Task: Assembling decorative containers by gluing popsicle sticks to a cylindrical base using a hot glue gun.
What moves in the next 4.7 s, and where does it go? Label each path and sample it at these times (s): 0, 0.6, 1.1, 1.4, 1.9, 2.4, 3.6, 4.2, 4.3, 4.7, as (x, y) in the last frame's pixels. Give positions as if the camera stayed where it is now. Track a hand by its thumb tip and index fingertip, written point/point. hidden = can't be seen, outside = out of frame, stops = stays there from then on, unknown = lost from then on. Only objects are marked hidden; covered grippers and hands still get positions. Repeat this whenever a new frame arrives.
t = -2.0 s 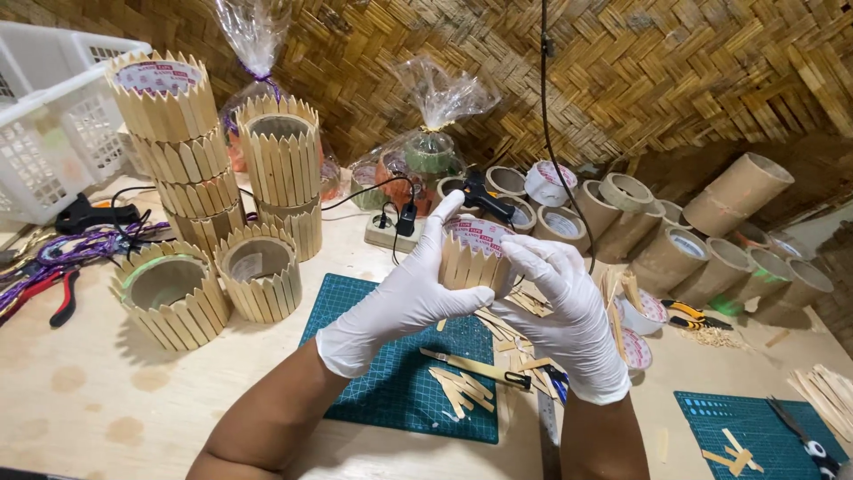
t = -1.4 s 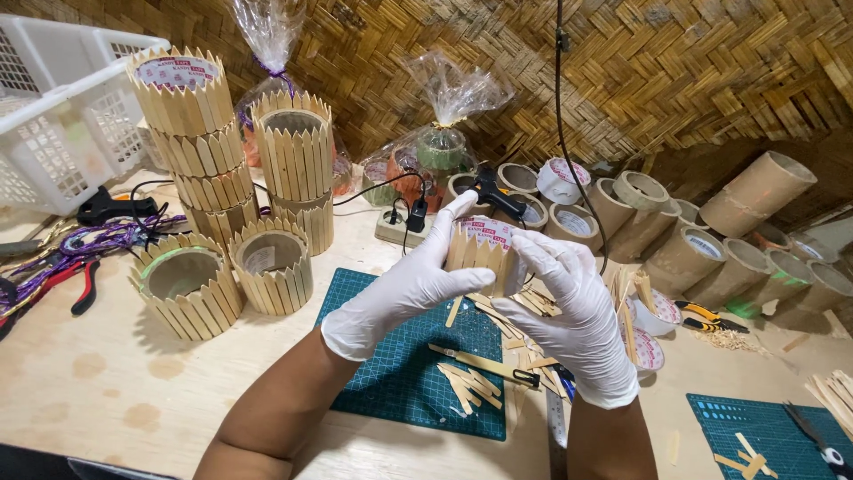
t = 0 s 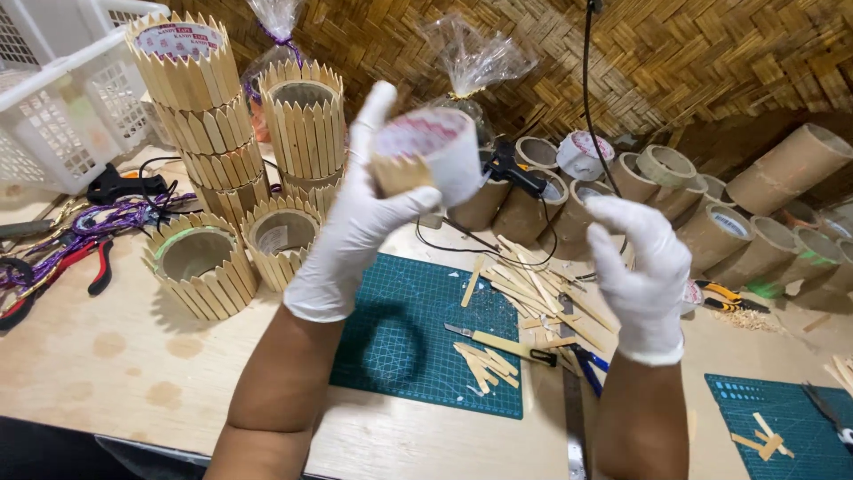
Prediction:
white tape core partly covered with popsicle sticks: (428, 156) (377, 135) (431, 162) (477, 185) stops
black hot glue gun with orange trigger: (512, 169) (511, 165) (595, 143) (671, 219) (614, 252) (592, 250) (584, 249) (585, 251) (582, 250) (578, 251)
left hand: (439, 202)/(380, 84) (383, 181)/(330, 60) (439, 199)/(398, 84) (484, 225)/(459, 129) (489, 213)/(466, 126) (485, 221)/(458, 133) (489, 224)/(461, 129) (481, 214)/(459, 133) stops
right hand: (593, 224)/(595, 204) (528, 195)/(532, 168) (576, 191)/(577, 171) (620, 256)/(612, 227) (580, 282)/(554, 256) (554, 281)/(555, 255) (551, 274)/(539, 263) (555, 277)/(540, 264) (548, 275)/(535, 263) (549, 277)/(535, 270)

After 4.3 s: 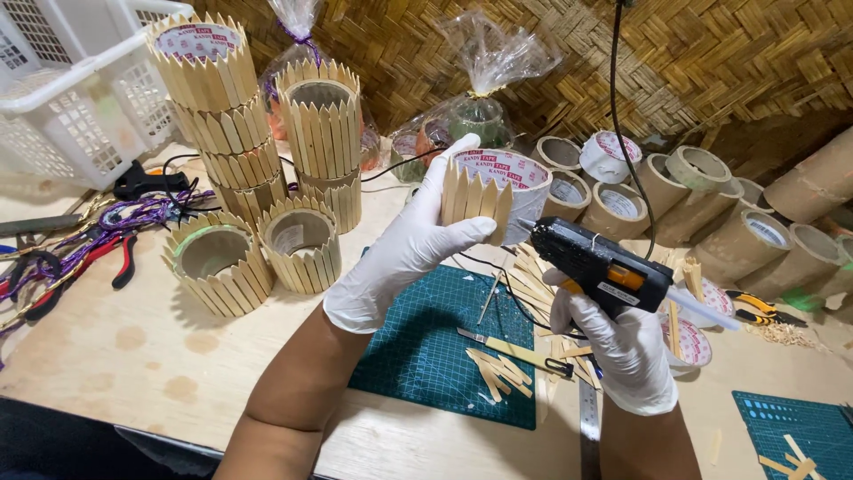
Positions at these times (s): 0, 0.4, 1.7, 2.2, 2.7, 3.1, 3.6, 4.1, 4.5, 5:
white tape core partly covered with popsicle sticks: (496, 193) (495, 193) (492, 191) (494, 190) (493, 190) (494, 191) (493, 191) (493, 189) (494, 190) (481, 174)
black hot glue gun with orange trigger: (600, 264) (596, 265) (596, 257) (596, 256) (597, 256) (598, 256) (598, 256) (596, 257) (594, 259) (569, 256)
left hand: (491, 229)/(471, 137) (495, 226)/(471, 134) (492, 217)/(474, 138) (496, 218)/(475, 137) (494, 219)/(474, 139) (493, 217)/(473, 139) (494, 217)/(474, 138) (493, 214)/(473, 136) (495, 227)/(470, 136) (496, 221)/(450, 122)
right hand: (562, 289)/(549, 275) (563, 291)/(549, 283) (554, 283)/(552, 272) (554, 288)/(552, 278) (553, 289)/(551, 281) (551, 285)/(549, 283) (549, 284)/(549, 288) (545, 282)/(547, 294) (543, 277)/(545, 294) (559, 273)/(546, 265)

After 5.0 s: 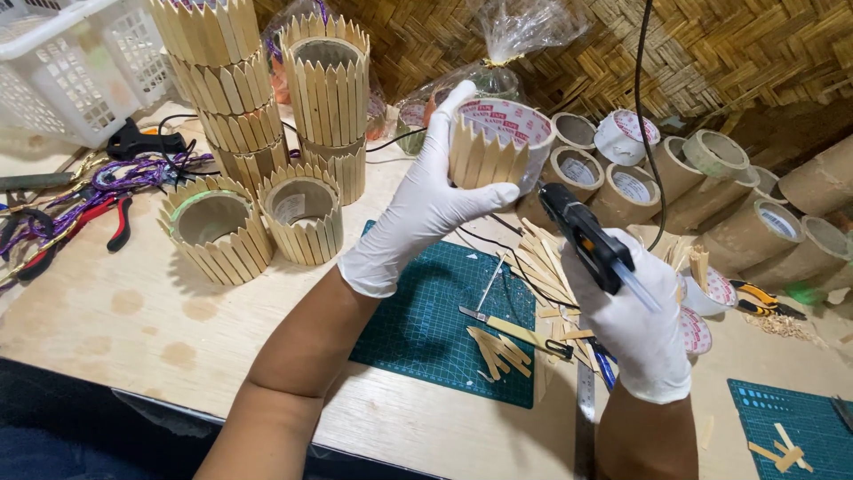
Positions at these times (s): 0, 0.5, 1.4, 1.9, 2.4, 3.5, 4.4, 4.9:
white tape core partly covered with popsicle sticks: (501, 144) (483, 235) (465, 253) (469, 254) (467, 249) stops
black hot glue gun with orange trigger: (586, 236) (545, 141) (536, 143) stops
left hand: (516, 195)/(470, 85) (491, 268)/(470, 200) (475, 280)/(459, 224) (474, 270)/(465, 228) (475, 260)/(466, 228) (456, 246)/(458, 218) (466, 259)/(465, 221) (469, 262)/(466, 225)
right hand: (575, 253)/(562, 244) (545, 157)/(559, 141) (481, 246)/(481, 241) (506, 326)/(495, 324) (493, 321)/(473, 306) (483, 241)/(488, 225) (472, 258)/(494, 227) (469, 261)/(489, 230)

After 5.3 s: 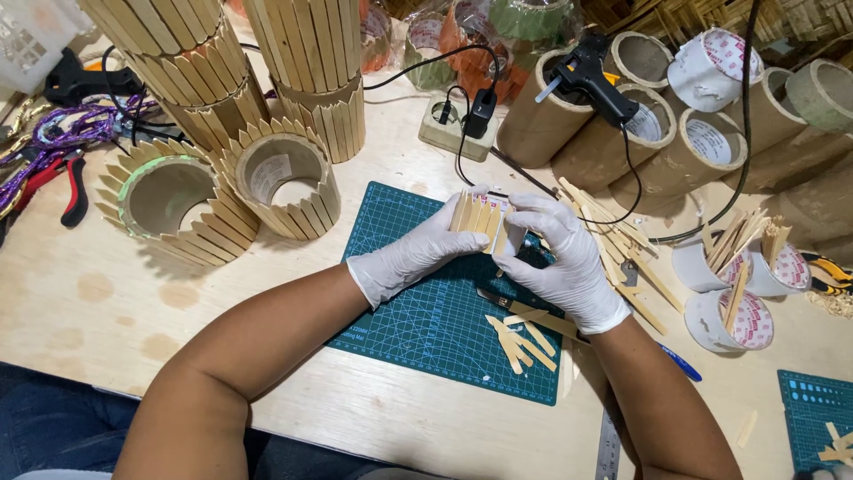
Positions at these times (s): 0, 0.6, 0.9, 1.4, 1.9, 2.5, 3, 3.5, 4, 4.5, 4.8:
right hand: (491, 252)/(510, 216) (490, 250)/(507, 217) (490, 248)/(507, 216) (486, 256)/(510, 198) (488, 253)/(506, 205) (490, 259)/(518, 195) (489, 261)/(502, 210) stops

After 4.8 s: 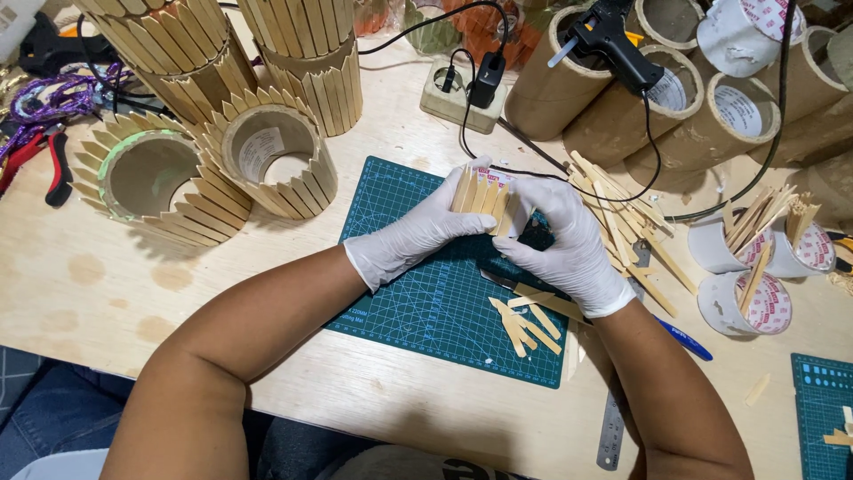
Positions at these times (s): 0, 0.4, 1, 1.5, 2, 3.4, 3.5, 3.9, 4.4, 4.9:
white tape core partly covered with popsicle sticks: (489, 200) (488, 200) (495, 208) (502, 226) (502, 230) (498, 203) (499, 204) (495, 194) (483, 181) (487, 198)
pointed popsicle stick: (508, 213) (507, 216) (515, 227) (514, 257) (511, 257) (506, 230) (507, 232) (503, 218) (496, 195) (493, 210)
left hand: (501, 226)/(491, 161) (504, 226)/(491, 161) (504, 247)/(486, 156) (505, 278)/(498, 176) (502, 282)/(506, 178) (499, 244)/(502, 151) (501, 246)/(502, 151) (498, 229)/(491, 148) (483, 201)/(474, 143) (492, 221)/(498, 155)
right hand: (494, 238)/(514, 184) (490, 241)/(503, 190) (488, 238)/(516, 179) (537, 290)/(550, 234) (556, 305)/(563, 273) (564, 302)/(547, 281) (557, 303)/(549, 274) (567, 295)/(555, 264) (547, 309)/(553, 268) (501, 256)/(530, 173)

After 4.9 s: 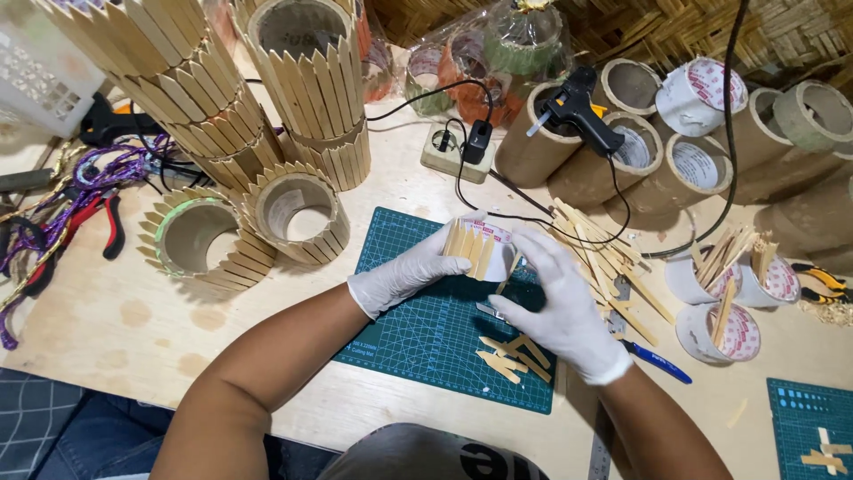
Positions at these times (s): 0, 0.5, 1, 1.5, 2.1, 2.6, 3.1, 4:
black hot glue gun with orange trigger: (578, 109) (578, 109) (578, 109) (578, 109) (578, 109) (573, 107) (592, 229) (536, 278)
right hand: (490, 300)/(511, 233) (474, 283)/(493, 228) (475, 287)/(488, 231) (474, 280)/(491, 222) (472, 278)/(485, 218) (580, 153)/(598, 98) (570, 262)/(573, 240) (521, 317)/(507, 275)

